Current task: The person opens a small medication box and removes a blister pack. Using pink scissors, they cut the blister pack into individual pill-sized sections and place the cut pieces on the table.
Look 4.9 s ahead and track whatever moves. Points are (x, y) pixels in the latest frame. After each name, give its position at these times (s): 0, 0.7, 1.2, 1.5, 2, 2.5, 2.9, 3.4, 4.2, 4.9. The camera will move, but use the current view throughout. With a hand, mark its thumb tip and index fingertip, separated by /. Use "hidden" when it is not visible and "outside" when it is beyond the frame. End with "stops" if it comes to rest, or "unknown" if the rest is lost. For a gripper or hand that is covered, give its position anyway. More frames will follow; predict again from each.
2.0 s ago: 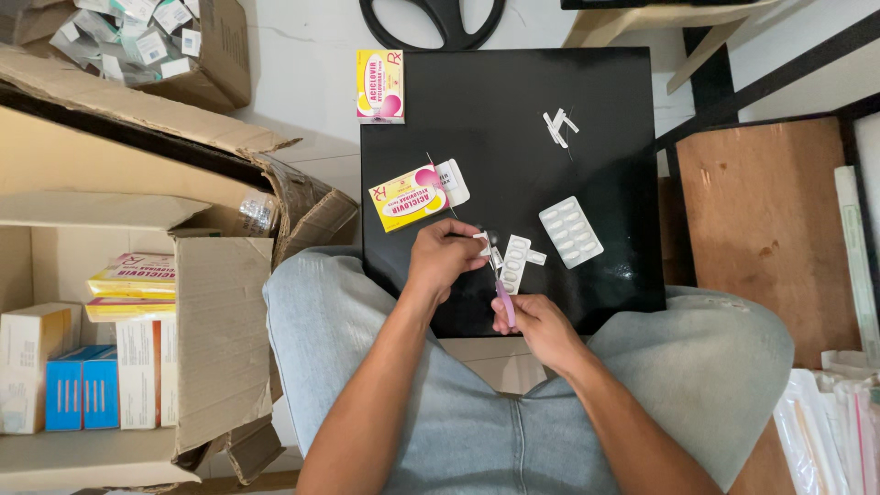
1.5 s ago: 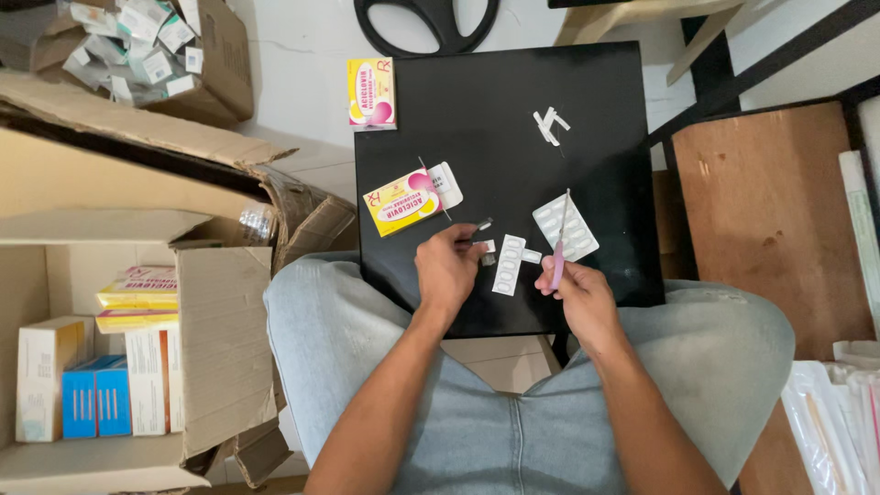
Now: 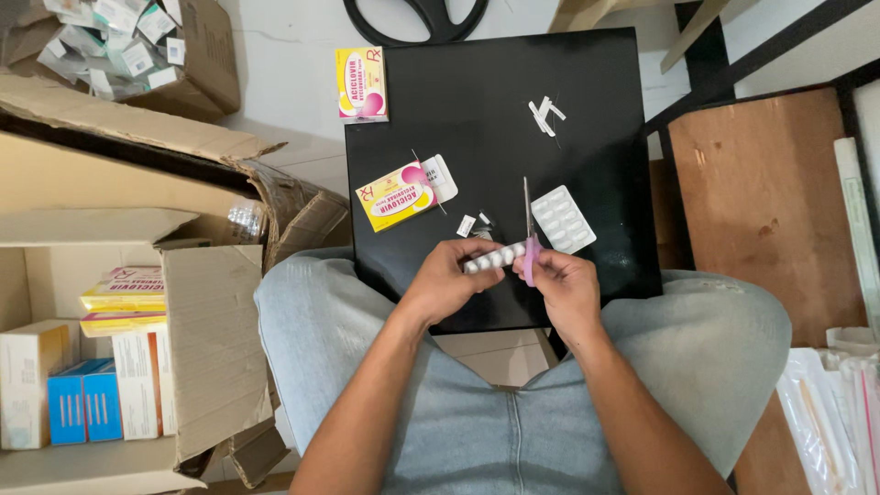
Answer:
pink scissors: (529, 241) (584, 214) (582, 210) (564, 225) (500, 274) (498, 281) (498, 277) (503, 277) stops
white blister pack: (562, 220) (559, 222) (555, 220) (530, 225) (440, 185) (463, 194) (470, 198) (451, 199) (455, 215) (454, 215)
narrow white blister strip: (494, 258) (507, 277) (489, 272) stops
left hand: (501, 276)/(506, 258) (506, 289)/(484, 256) (514, 255)/(498, 238) (524, 253)/(514, 226) (445, 212)/(443, 201) (454, 217)/(462, 210) (464, 220)/(469, 211) (449, 220)/(443, 196) (463, 227)/(461, 210) (466, 227)/(460, 211)
right hand: (524, 260)/(517, 259) (577, 237)/(594, 226) (576, 239)/(602, 222) (555, 250)/(552, 233) (499, 297)/(487, 293) (489, 304)/(495, 305) (490, 299)/(497, 305) (492, 298)/(490, 303) (498, 290)/(497, 299) (498, 293)/(496, 299)

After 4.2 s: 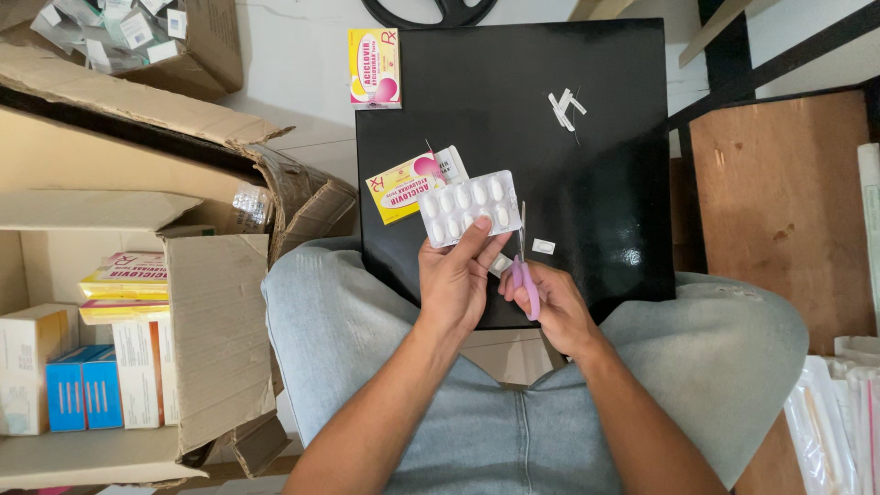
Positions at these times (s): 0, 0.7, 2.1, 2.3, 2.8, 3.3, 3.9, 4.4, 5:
pink scissors: (523, 268) (521, 270) (528, 265) (537, 263) (583, 226) (514, 275) stops
white blister pack: (470, 208) (469, 208) (482, 211) (496, 219) (484, 208) (478, 181) (493, 195) (500, 188) (500, 189)
left hand: (480, 222)/(477, 203) (482, 222)/(477, 204) (495, 226)/(495, 213) (508, 234)/(508, 224) (491, 221)/(477, 201) (473, 201)/(480, 193) (484, 216)/(489, 193) (491, 207)/(496, 181) (491, 211)/(484, 195)
right hand: (513, 288)/(509, 296) (511, 290)/(508, 296) (516, 282)/(513, 292) (525, 272)/(520, 283) (574, 234)/(553, 255) (500, 291)/(505, 296) (501, 295)/(508, 297) (499, 291)/(502, 291) (504, 291)/(508, 298)

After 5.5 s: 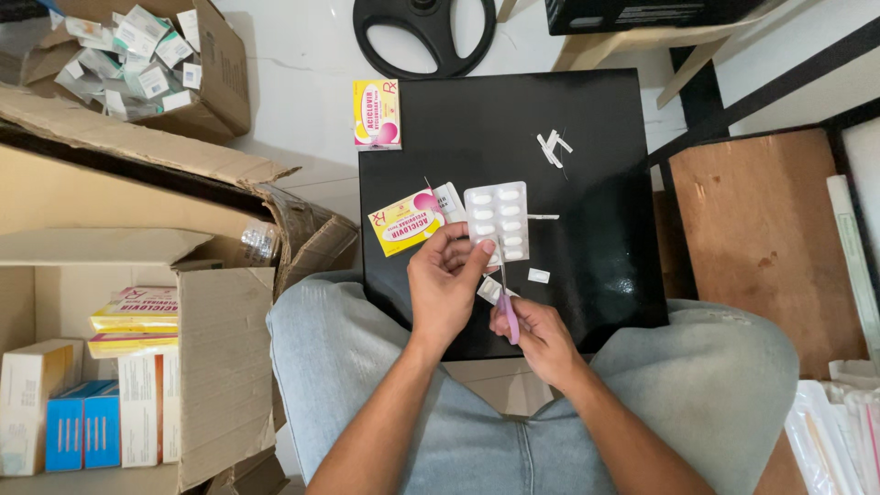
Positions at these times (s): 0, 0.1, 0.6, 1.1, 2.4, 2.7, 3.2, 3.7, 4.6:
white blister pack: (496, 223) (501, 224) (501, 228) (493, 229) (499, 241) (502, 247) (507, 247) (497, 247) (498, 251)
left hand: (488, 243)/(483, 231) (492, 244)/(485, 231) (492, 247)/(485, 235) (473, 238)/(472, 224) (482, 243)/(485, 239) (487, 247)/(487, 242) (498, 240)/(500, 240) (486, 240)/(490, 249) (489, 247)/(474, 269)

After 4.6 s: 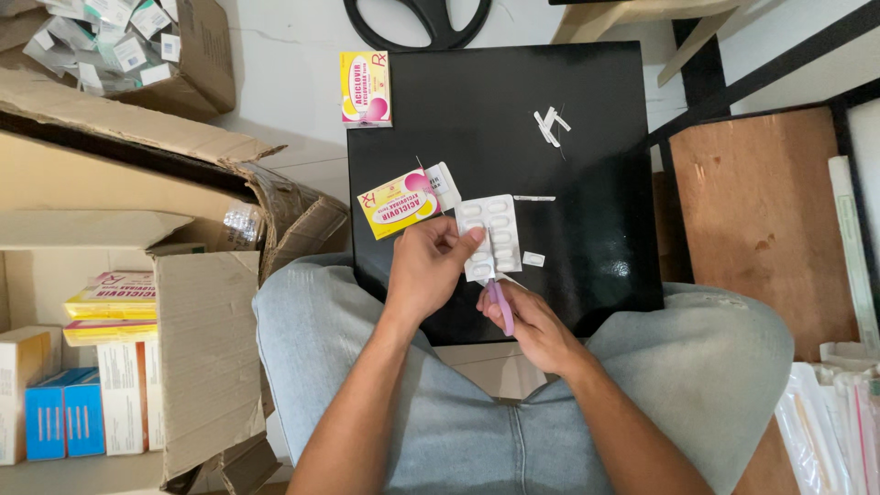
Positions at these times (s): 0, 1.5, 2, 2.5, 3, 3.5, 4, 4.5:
pink scissors: (498, 292) (495, 287) (499, 294) (496, 289) (500, 288) (576, 236) (541, 246) (508, 277)
white blister pack: (488, 237) (484, 244) (491, 255) (484, 249) (489, 257) (464, 237) (501, 259) (454, 222)
left hand: (478, 232)/(464, 256) (467, 222)/(466, 216) (477, 229)/(473, 221) (468, 228)/(457, 212) (472, 232)/(464, 231) (439, 220)/(444, 213) (493, 255)/(491, 242) (458, 221)/(448, 215)
right hand: (489, 305)/(485, 310) (491, 304)/(484, 310) (491, 304)/(482, 306) (490, 300)/(486, 307) (493, 297)/(486, 309) (568, 248)/(547, 269) (541, 263)/(536, 250) (500, 305)/(495, 307)

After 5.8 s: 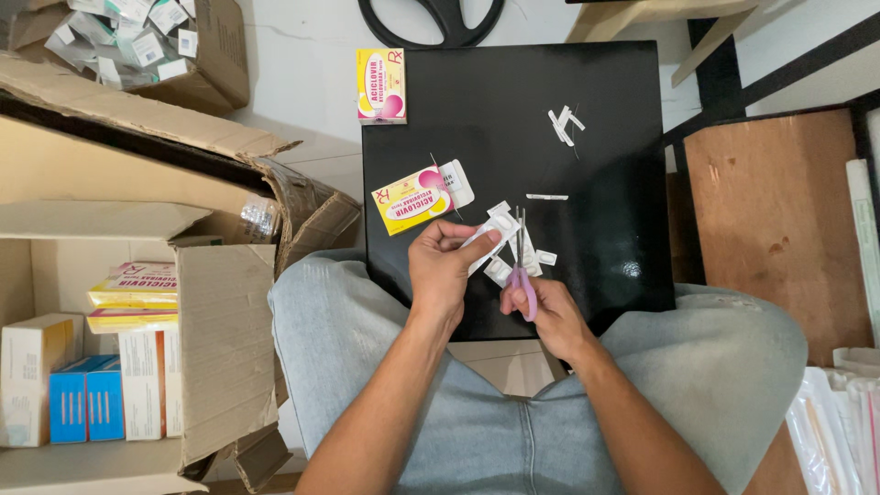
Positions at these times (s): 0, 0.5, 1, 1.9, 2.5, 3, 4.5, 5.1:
pink scissors: (520, 272) (519, 272) (521, 269) (516, 289) stops
left hand: (493, 234)/(475, 233) (491, 233)/(472, 232) (490, 233)/(473, 232) (486, 234)/(478, 221) (495, 241)/(489, 232) (494, 238)/(488, 230) (492, 238)/(494, 232) (495, 241)/(496, 233)
right hand: (511, 290)/(508, 310) (510, 291)/(511, 311) (515, 287)/(518, 309) (504, 309)/(510, 315) (504, 309)/(512, 318) (504, 304)/(511, 329) stops

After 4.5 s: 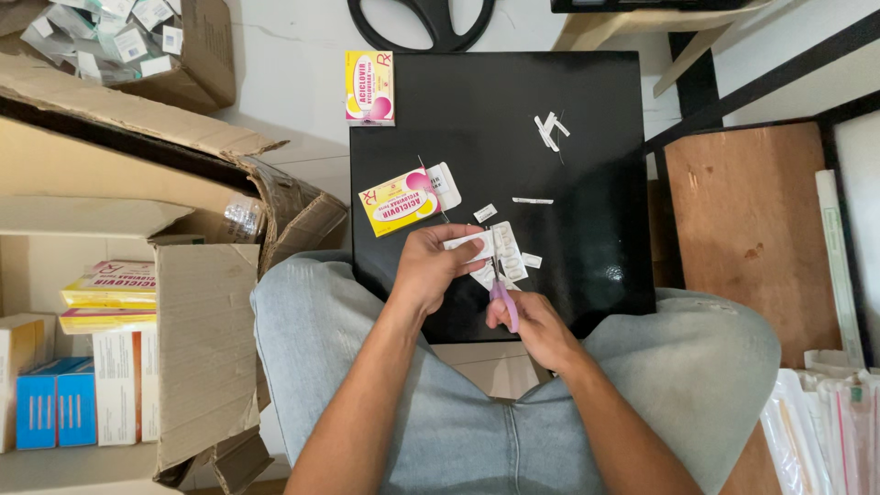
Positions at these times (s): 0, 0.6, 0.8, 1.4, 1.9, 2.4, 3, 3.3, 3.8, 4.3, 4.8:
white blister pack: (472, 245) (472, 247) (469, 245) (457, 226) (476, 238) (478, 240) (477, 241) (477, 244) (476, 243) (464, 225) (480, 234)
left hand: (480, 241)/(482, 235) (482, 244)/(484, 236) (479, 243)/(479, 234) (462, 226)/(458, 213) (475, 236)/(473, 228) (479, 240)/(476, 231) (478, 240)/(475, 233) (478, 241)/(477, 233) (478, 239)/(474, 233) (456, 227)/(461, 213) (474, 232)/(475, 221)
right hand: (492, 306)/(496, 325) (491, 303)/(499, 327) (491, 301)/(499, 326) (500, 288)/(497, 323) (485, 302)/(491, 323) (489, 303)/(496, 324) (488, 305)/(497, 325) (488, 306)/(498, 326) (492, 301)/(504, 328) (501, 287)/(503, 326) (484, 303)/(489, 326)

